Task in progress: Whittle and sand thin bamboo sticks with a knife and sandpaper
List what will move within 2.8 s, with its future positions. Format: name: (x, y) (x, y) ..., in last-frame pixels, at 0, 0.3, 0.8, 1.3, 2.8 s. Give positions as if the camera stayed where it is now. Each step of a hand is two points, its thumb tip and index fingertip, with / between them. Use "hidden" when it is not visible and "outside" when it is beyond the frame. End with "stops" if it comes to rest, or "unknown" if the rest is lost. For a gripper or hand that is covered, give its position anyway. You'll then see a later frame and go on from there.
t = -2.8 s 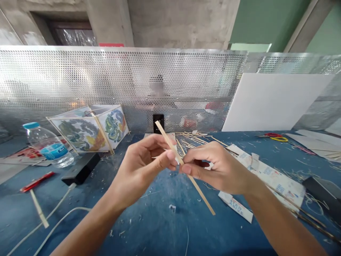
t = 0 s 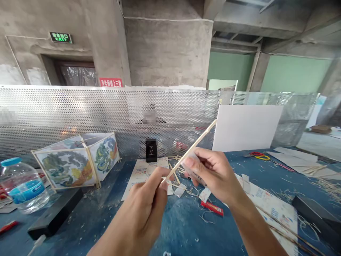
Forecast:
small piece of sandpaper with printed backing: (192, 166) (179, 170) (196, 160) (182, 168) (194, 156)
left hand: (168, 181)/(176, 178) (168, 179)/(170, 191) stops
right hand: (184, 163)/(187, 171) (172, 174)/(178, 182) (187, 153)/(188, 164) (175, 170)/(182, 178) (186, 152)/(188, 164)

